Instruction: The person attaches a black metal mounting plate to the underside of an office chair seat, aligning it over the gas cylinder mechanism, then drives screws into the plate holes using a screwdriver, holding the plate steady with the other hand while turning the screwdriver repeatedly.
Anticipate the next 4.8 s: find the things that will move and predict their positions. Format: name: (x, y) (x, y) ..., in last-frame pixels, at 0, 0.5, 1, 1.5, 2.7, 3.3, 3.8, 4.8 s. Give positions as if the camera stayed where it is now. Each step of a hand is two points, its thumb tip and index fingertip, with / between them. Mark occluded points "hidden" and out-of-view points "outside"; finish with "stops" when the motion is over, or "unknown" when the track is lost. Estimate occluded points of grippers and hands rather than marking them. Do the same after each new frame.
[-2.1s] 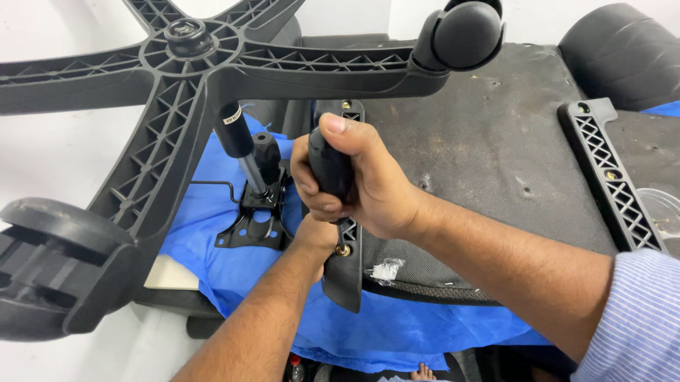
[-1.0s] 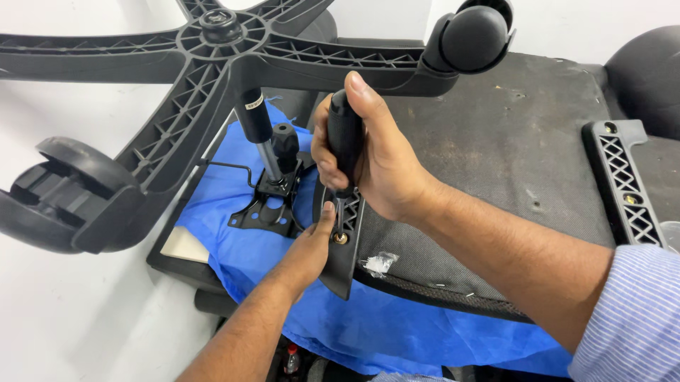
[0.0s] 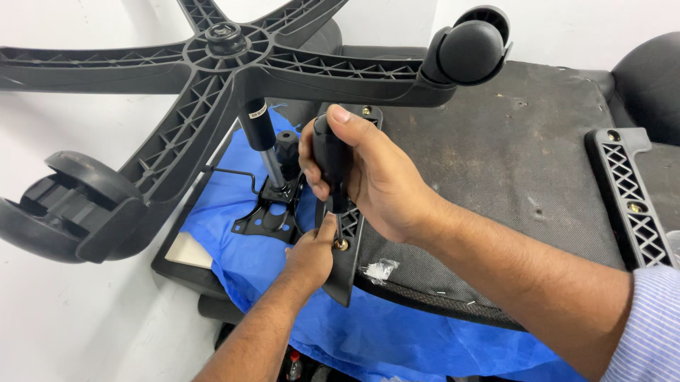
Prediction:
black-handled screwdriver: (333, 164) (328, 164) (334, 164) (338, 167) (347, 167) (339, 164) (331, 165) (337, 166)
right hand: (343, 109)/(310, 154) (331, 109)/(307, 151) (345, 100)/(312, 166) (343, 105)/(316, 157) (345, 105)/(331, 173) (350, 99)/(317, 154) (336, 98)/(310, 155) (338, 98)/(313, 159)

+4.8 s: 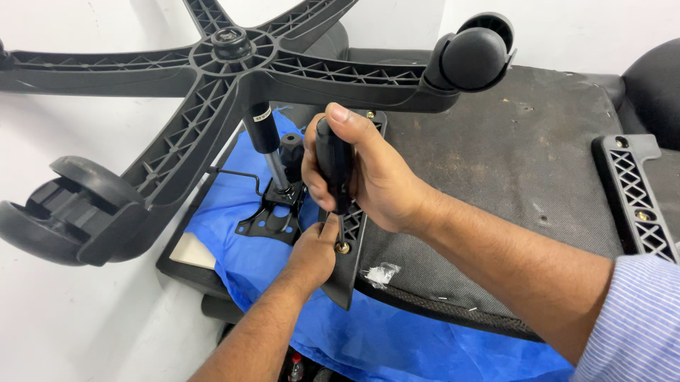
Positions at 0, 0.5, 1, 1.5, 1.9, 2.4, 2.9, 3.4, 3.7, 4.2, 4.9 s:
black-handled screwdriver: (335, 168) (347, 165) (350, 168) (334, 164) (342, 163) (327, 165) (327, 167) (331, 170) (333, 167) (333, 170) (330, 164)
right hand: (335, 101)/(312, 161) (358, 95)/(323, 169) (350, 99)/(326, 171) (342, 109)/(312, 164) (354, 101)/(322, 166) (337, 105)/(304, 156) (339, 115)/(307, 166) (341, 117)/(312, 166) (346, 109)/(314, 165) (339, 115)/(310, 170) (339, 104)/(306, 156)

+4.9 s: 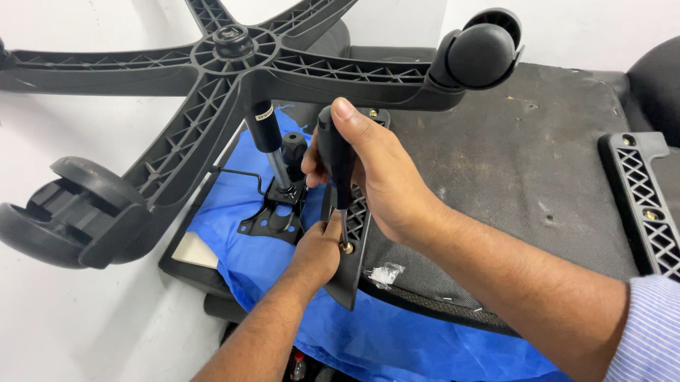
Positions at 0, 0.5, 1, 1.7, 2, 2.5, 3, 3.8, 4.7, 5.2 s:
black-handled screwdriver: (337, 161) (332, 167) (326, 159) (325, 166) (325, 171) (331, 173) (349, 169) (331, 164) stops
brass screw: (347, 248) (335, 245) (328, 245) (338, 247) (345, 248) (349, 250) (348, 250) (333, 250) (334, 250) (348, 250)
right hand: (346, 99)/(312, 153) (344, 111)/(315, 177) (334, 97)/(306, 149) (330, 113)/(304, 163) (332, 117)/(304, 170) (339, 111)/(309, 176) (352, 108)/(330, 175) (350, 101)/(314, 163) (338, 104)/(314, 163) (340, 108)/(313, 167)

